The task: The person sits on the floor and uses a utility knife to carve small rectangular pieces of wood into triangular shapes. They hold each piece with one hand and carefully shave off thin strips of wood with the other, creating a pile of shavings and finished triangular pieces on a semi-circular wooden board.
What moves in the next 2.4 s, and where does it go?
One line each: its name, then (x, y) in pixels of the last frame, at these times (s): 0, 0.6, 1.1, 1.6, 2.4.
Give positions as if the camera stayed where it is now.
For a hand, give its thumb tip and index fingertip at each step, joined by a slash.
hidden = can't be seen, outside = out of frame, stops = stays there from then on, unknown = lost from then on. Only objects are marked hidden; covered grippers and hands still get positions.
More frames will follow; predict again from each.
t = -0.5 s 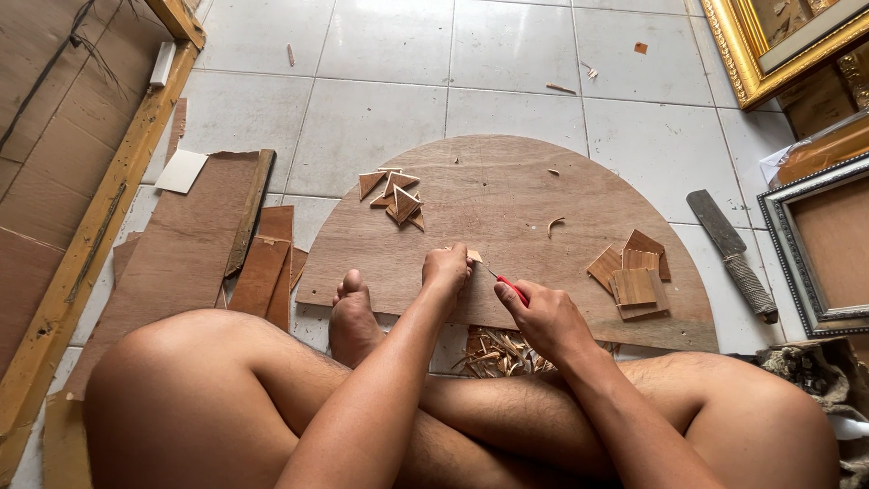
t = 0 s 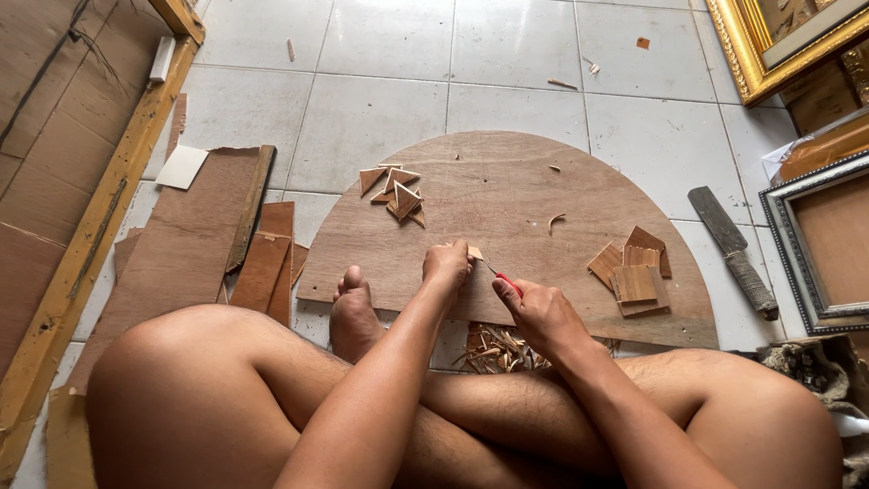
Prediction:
red-handled utility knife: (506, 281) (498, 272) (506, 277) (500, 272) (533, 276)
small triangular wood piece: (474, 253) (473, 253) (473, 252) (473, 254) (421, 215)
left hand: (463, 250)/(474, 262) (464, 249)/(473, 263) (464, 249)/(472, 262) (467, 250)/(473, 265) (435, 223)/(444, 235)
right hand: (494, 275)/(515, 315) (486, 267)/(503, 303) (496, 277)/(517, 315) (489, 267)/(508, 304) (522, 275)/(537, 317)

